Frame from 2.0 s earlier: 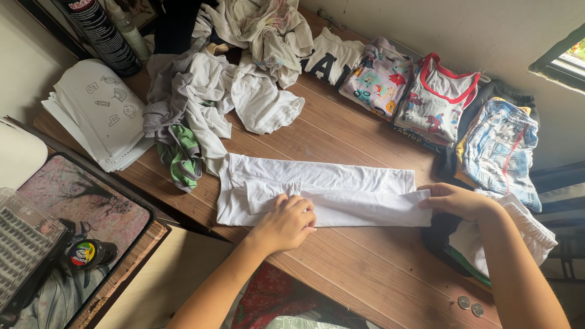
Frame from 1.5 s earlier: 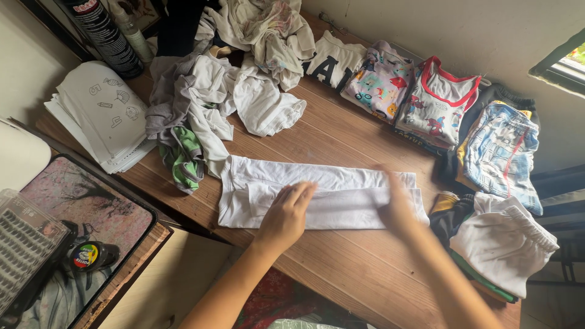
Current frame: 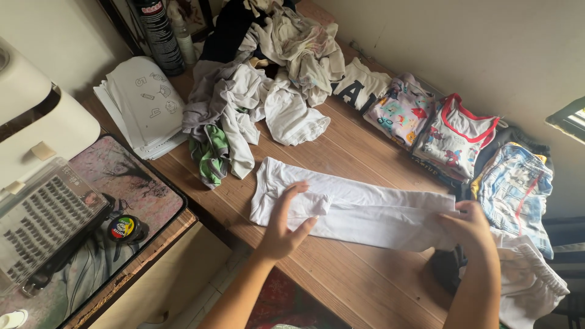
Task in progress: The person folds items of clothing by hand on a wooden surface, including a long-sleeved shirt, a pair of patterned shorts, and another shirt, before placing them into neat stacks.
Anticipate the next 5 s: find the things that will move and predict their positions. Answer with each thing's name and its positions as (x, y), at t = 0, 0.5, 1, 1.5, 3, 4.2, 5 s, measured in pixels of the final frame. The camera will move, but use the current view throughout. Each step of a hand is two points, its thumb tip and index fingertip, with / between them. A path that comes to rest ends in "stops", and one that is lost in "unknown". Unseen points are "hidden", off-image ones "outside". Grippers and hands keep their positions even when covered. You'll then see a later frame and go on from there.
plain white shirt: (352, 208) (323, 209) (315, 200) (313, 199) (340, 181) (365, 73) (361, 74)
cream superhero print shirt: (306, 50) (306, 50) (306, 50) (306, 50) (306, 50) (306, 50) outside
left hand: (313, 218)/(308, 187) (324, 201)/(316, 161) (293, 179)/(286, 162) (316, 198)/(301, 168) (329, 144)/(331, 134) (299, 115)/(286, 97) (305, 124)/(291, 104)
right hand: (435, 214)/(450, 202) (383, 200)/(393, 182) (372, 197)/(372, 188) (335, 210)/(339, 183) (365, 187)/(357, 183) (380, 72)/(402, 65) outside

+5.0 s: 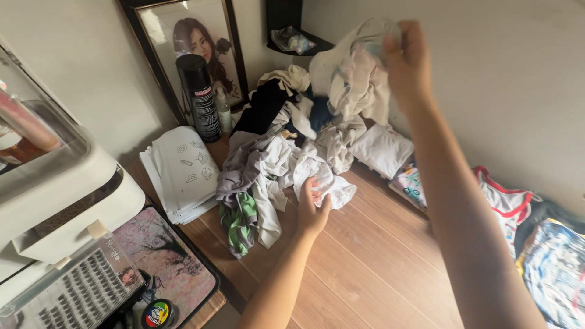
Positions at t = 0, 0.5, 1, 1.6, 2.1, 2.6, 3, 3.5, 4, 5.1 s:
cream superhero print shirt: (358, 75) (401, 199) (418, 250) (364, 268) (372, 258) (419, 250) (394, 236) (422, 251) (410, 241) (401, 237)
left hand: (329, 198)/(316, 179) (380, 244)/(371, 211) (333, 223)/(355, 208) (324, 301)/(316, 287) (344, 276)/(347, 284) (415, 260)/(425, 262) (382, 196)/(421, 175) (407, 215)/(402, 216) (359, 187)/(434, 185) (423, 205)/(425, 179)
right hand: (396, 38)/(399, 35) (528, 97)/(503, 92) outside/(583, 316) outside (443, 315)/(443, 285) (526, 235)/(528, 229) (479, 234)/(459, 227) (542, 241)/(523, 221) (512, 226)/(484, 206) (477, 236)/(453, 232)

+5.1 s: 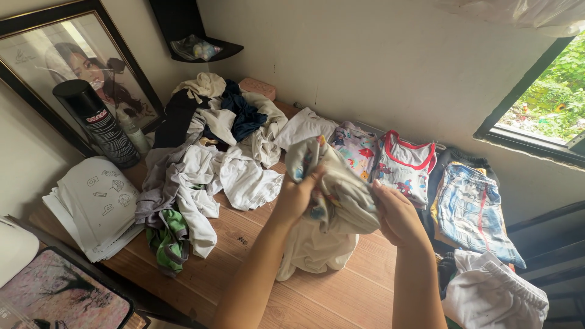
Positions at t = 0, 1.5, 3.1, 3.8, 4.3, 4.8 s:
cream superhero print shirt: (327, 206) (376, 216) (354, 190) (347, 232) (350, 198) (343, 175)
left hand: (321, 172)/(320, 148) (347, 209)/(360, 209) (312, 175)/(314, 160) (324, 158)/(299, 146) (300, 115)/(300, 115) (293, 85)/(304, 70)
right hand: (378, 185)/(361, 188) (395, 182)/(376, 173) (399, 217)/(381, 200) (434, 224)/(425, 203) (422, 134)/(415, 108) (437, 107)/(431, 79)

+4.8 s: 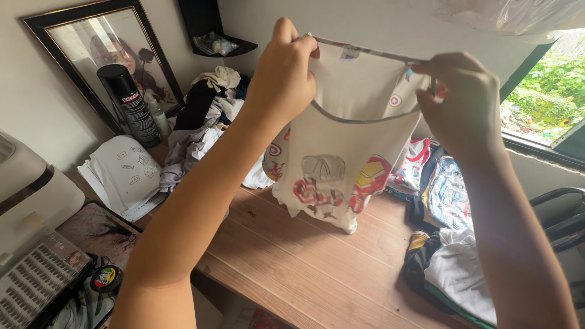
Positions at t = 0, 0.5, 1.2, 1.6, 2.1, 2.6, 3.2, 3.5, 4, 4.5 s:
cream superhero print shirt: (340, 146) (338, 226) (343, 223) (341, 221) (341, 224) (341, 225) (343, 225) (348, 223) (345, 226) (334, 226)
left hand: (302, 67)/(312, 54) (361, 212)/(364, 205) (351, 196)/(359, 197) (356, 204)/(365, 202) (358, 209)/(363, 211) (360, 211)/(365, 213) (359, 205)/(362, 206) (353, 199)/(358, 199) (351, 216)/(354, 218) (352, 214)/(375, 194)
right hand: (421, 91)/(416, 65) (401, 203)/(409, 178) (398, 200)/(405, 178) (395, 200)/(404, 187) (394, 197)/(399, 188) (392, 198)/(395, 193) (476, 204)/(478, 201) (578, 239)/outside (431, 204)/(437, 184) (399, 203)/(408, 194)

